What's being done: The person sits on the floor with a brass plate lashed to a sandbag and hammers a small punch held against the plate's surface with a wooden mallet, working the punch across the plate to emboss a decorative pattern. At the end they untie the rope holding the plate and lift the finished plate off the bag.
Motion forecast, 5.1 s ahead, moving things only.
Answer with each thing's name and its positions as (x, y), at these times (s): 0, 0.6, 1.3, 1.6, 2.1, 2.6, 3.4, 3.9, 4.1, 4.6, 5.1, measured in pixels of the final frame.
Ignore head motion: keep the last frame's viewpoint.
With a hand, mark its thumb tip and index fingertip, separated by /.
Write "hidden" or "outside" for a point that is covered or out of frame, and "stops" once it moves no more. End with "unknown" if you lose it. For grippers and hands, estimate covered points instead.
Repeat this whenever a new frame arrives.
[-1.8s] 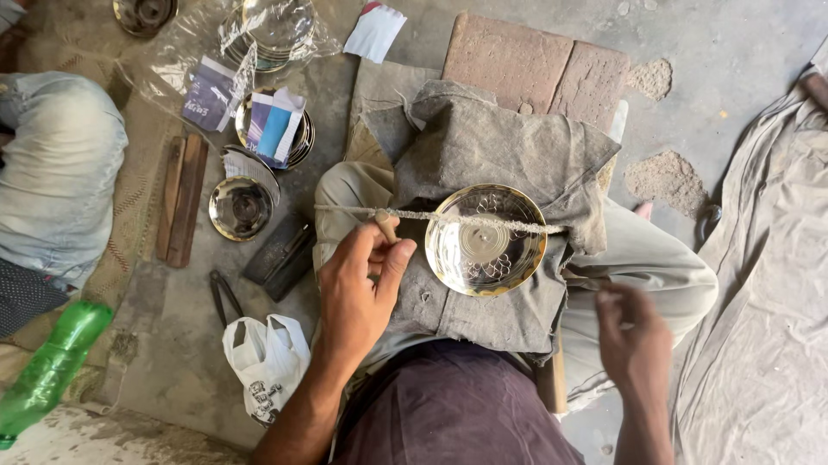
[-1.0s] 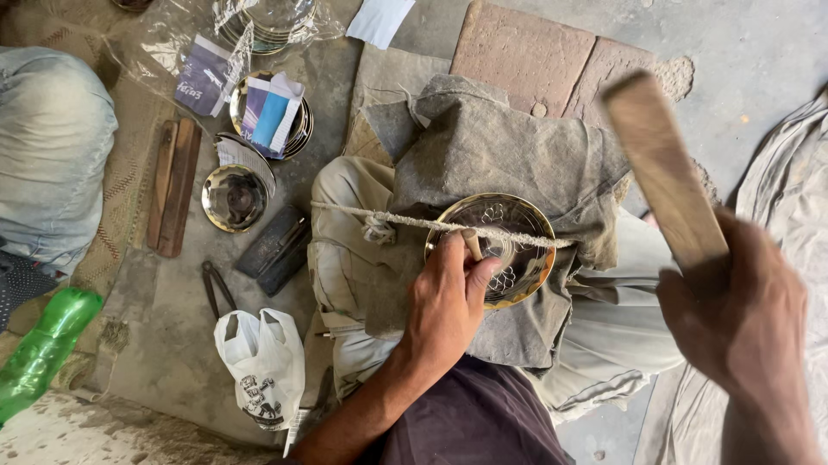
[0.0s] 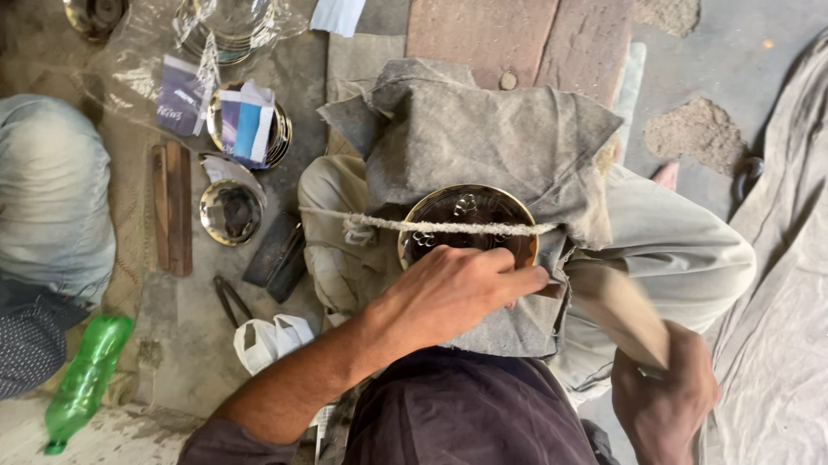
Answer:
small punch: (546, 289) (437, 236) (430, 252) (460, 232) (534, 268) (477, 238) (467, 235) (502, 235) (473, 238) (445, 234) (482, 235)
wooden mallet bar: (630, 323) (726, 210) (536, 208) (602, 165) (640, 302) (683, 310) (661, 205) (632, 235) (590, 215) (555, 158) (616, 167)
left hand: (510, 285)/(534, 275) (465, 253)/(440, 240) (455, 257)/(430, 262) (480, 257)/(457, 229) (504, 293)/(523, 261) (483, 264)/(475, 231) (481, 259)/(465, 235) (493, 264)/(489, 232) (484, 257)/(470, 233) (474, 251)/(451, 251) (494, 262)/(479, 239)
right hand: (624, 336)/(661, 330) (655, 281)/(725, 259) (608, 193)/(588, 166) (659, 201)/(654, 152) (660, 340)/(686, 317) (634, 348)/(667, 335) (676, 252)/(669, 217) (704, 264)/(706, 234) (671, 229)/(667, 190) (647, 196)/(639, 142) (685, 224)/(679, 194)

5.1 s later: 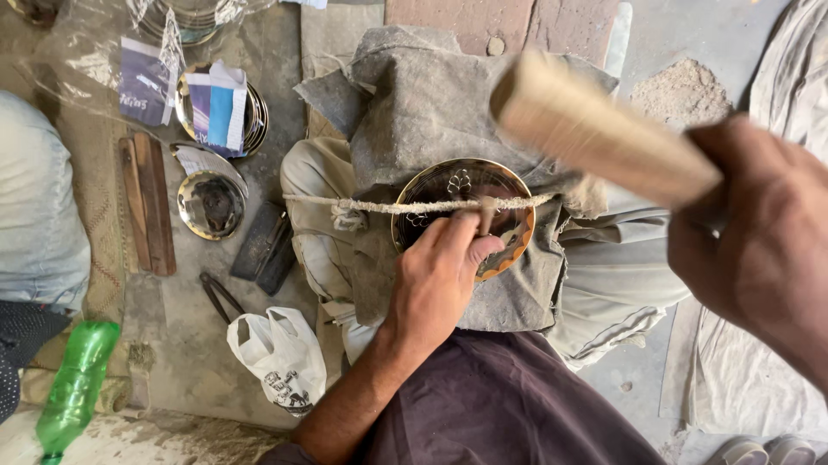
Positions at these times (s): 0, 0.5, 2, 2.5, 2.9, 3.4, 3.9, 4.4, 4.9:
embossed brass plate: (464, 220) (464, 220) (467, 279) (490, 240) stops
small punch: (485, 217) (547, 269) (373, 261) (336, 283) (386, 283) (470, 224) (489, 212) (469, 226) (462, 240)
wooden mallet bar: (615, 139) (636, 289) (531, 382) (531, 382) (538, 345) (801, 261) (629, 122) (587, 145) (530, 143)
left hand: (499, 243)/(482, 221) (515, 282)/(532, 263) (389, 282)/(374, 266) (358, 296)/(350, 278) (417, 296)/(399, 268) (498, 242)/(462, 201) (511, 228)/(484, 195) (502, 235)/(475, 236) (497, 243)/(471, 246)
right hand: (689, 195)/(682, 165) (661, 327)/(686, 310) (517, 293)/(528, 289) (582, 307)/(580, 319) (515, 351)/(550, 315) (722, 365)/(792, 311) (715, 165)/(701, 129) (685, 133)/(655, 98) (640, 144)/(620, 107)

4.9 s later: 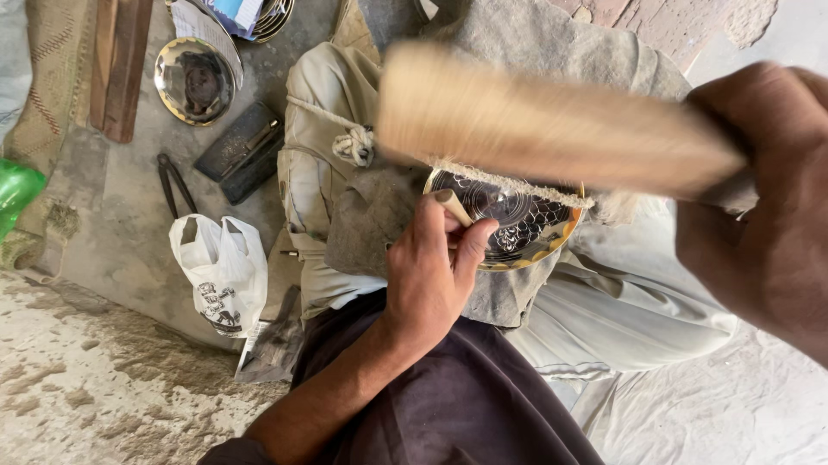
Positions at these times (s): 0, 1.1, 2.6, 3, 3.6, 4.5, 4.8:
small punch: (455, 209) (516, 208) (521, 277) (459, 282) (394, 273) (370, 252) (370, 219)
wooden mallet bar: (569, 129) (696, 248) (568, 339) (496, 347) stops
left hand: (492, 225)/(462, 219) (513, 239)/(521, 187) (488, 275)/(517, 267) (461, 312)/(475, 275) (408, 302)/(409, 267) (390, 273)/(380, 244) (393, 237)/(381, 204)
right hand: (695, 168)/(696, 118) (684, 329)/(702, 310) (551, 381)/(584, 372) (549, 438)/(554, 416) (431, 418)/(440, 425) (662, 205)/(685, 188) (637, 216)/(654, 206)

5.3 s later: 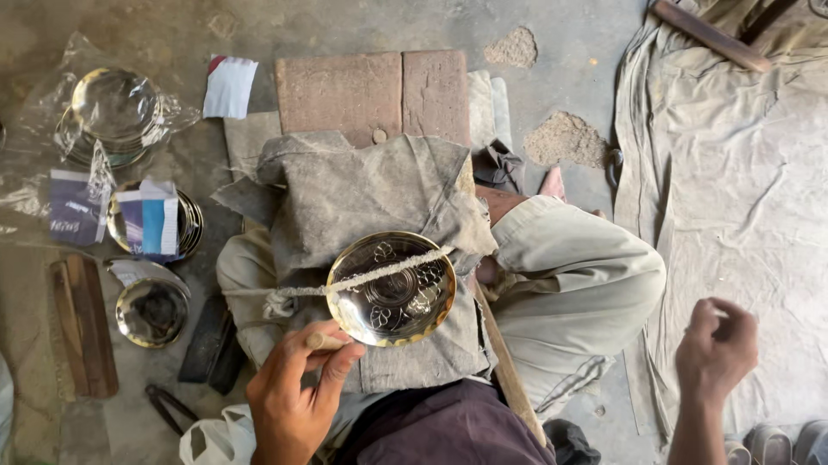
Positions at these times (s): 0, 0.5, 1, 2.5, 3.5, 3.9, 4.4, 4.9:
small punch: (327, 342) (333, 355) (329, 351) (376, 284) (454, 312) (462, 334) (439, 302) (353, 303)
wooden mallet bar: (507, 368) (489, 343) (617, 320) (473, 226) (580, 362) (611, 386) (552, 319) (477, 234)
left hand: (354, 346)/(330, 323) (360, 368)/(337, 342) (356, 368)/(332, 343) (399, 301)/(373, 276) (433, 332)/(449, 302) (434, 330)/(466, 320) (414, 308)/(426, 299) (380, 309)/(360, 303)
right hand: (705, 289)/(709, 294) (482, 373)/(495, 327) (604, 371)/(629, 351) (555, 234)/(532, 206) (547, 397)/(575, 390) (551, 393)/(579, 383) (563, 366)/(584, 343) (542, 254)/(533, 218)

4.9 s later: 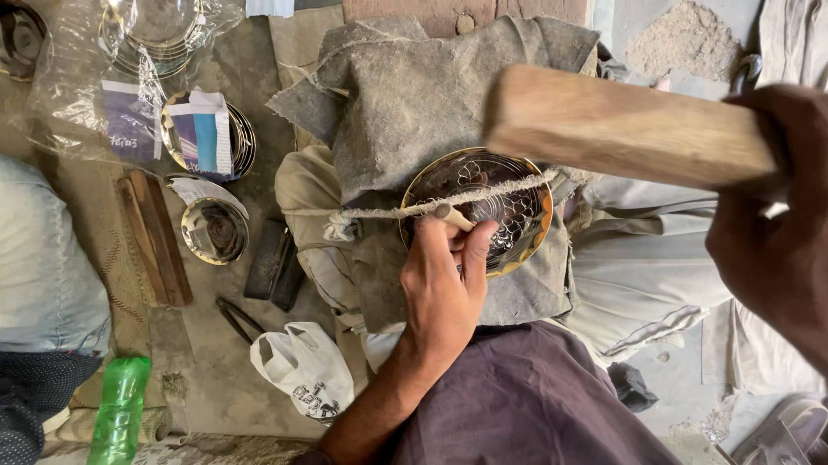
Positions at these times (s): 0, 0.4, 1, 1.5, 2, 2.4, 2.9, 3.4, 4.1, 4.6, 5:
embossed brass plate: (477, 212) (477, 212) (477, 212) (477, 212) (477, 212) (477, 212) (477, 212) (473, 229) (486, 217) stops
small punch: (455, 218) (488, 200) (565, 228) (464, 213) (522, 202) (563, 227) (567, 235) (367, 223) (526, 215) (583, 213) (537, 196)
wooden mallet bar: (634, 132) (616, 137) (673, 247) (640, 152) (673, 151) (734, 227) (677, 256) (580, 160) (704, 246) (821, 216) (750, 128)
left hand: (489, 226)/(463, 218) (513, 220)/(490, 198) (530, 251)/(546, 223) (501, 225)/(472, 225) (535, 233)/(516, 199) (544, 251)/(554, 221) (530, 250)/(551, 223) (382, 239)/(362, 221) (538, 240)/(529, 193) (546, 232)/(571, 198) (535, 227)/(534, 183)
right hand: (733, 160)/(742, 103) (728, 156)/(712, 128) (740, 284)/(762, 244) (733, 183)/(741, 127) (760, 191)/(752, 141) (751, 276)/(764, 251) (722, 298)/(738, 263) (545, 228)/(571, 179) (652, 300)/(691, 271) (726, 285)/(783, 253) (746, 219)/(759, 166)

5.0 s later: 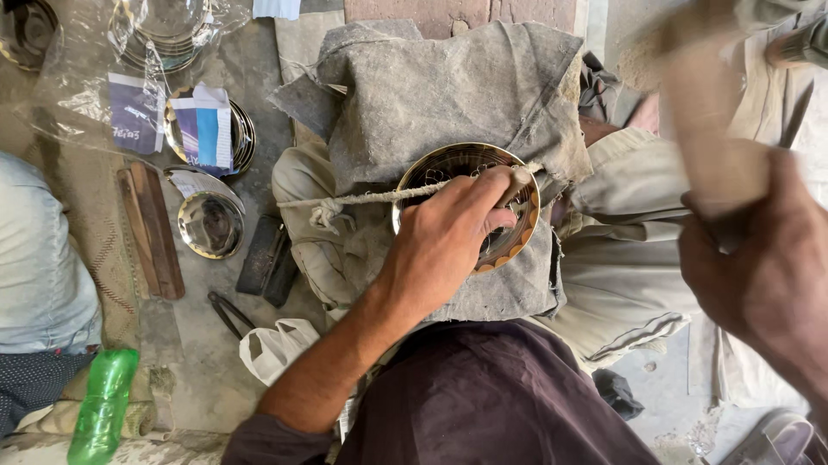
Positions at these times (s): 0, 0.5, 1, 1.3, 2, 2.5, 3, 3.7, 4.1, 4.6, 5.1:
small punch: (512, 187) (448, 195) (510, 182) (543, 206) (545, 226) (487, 199) (440, 213) (502, 195) (510, 204) (551, 249) (546, 251)
wooden mallet bar: (712, 129) (564, 144) (764, 102) (663, 226) (675, 255) (677, 140) (733, 189) (674, 175) (643, 195) (700, 278) (664, 282)
left hand: (510, 217)/(510, 174) (479, 207)/(455, 201) (521, 209)/(508, 164) (519, 224)/(543, 193) (509, 240)/(542, 217) (498, 227)/(487, 196) (476, 229)/(450, 228) (512, 226)/(499, 193) (515, 236)/(505, 200) (514, 239)/(551, 235) (506, 244)/(544, 240)
right hand: (708, 216)/(719, 164) (683, 152)/(653, 98) (715, 196)/(713, 163) (709, 266)/(741, 230) (657, 296)/(703, 271) (687, 233)/(700, 172) (641, 178)/(643, 134) (739, 237)/(757, 180) (710, 231)/(723, 189) (659, 309)/(693, 291) (639, 302)/(676, 295)

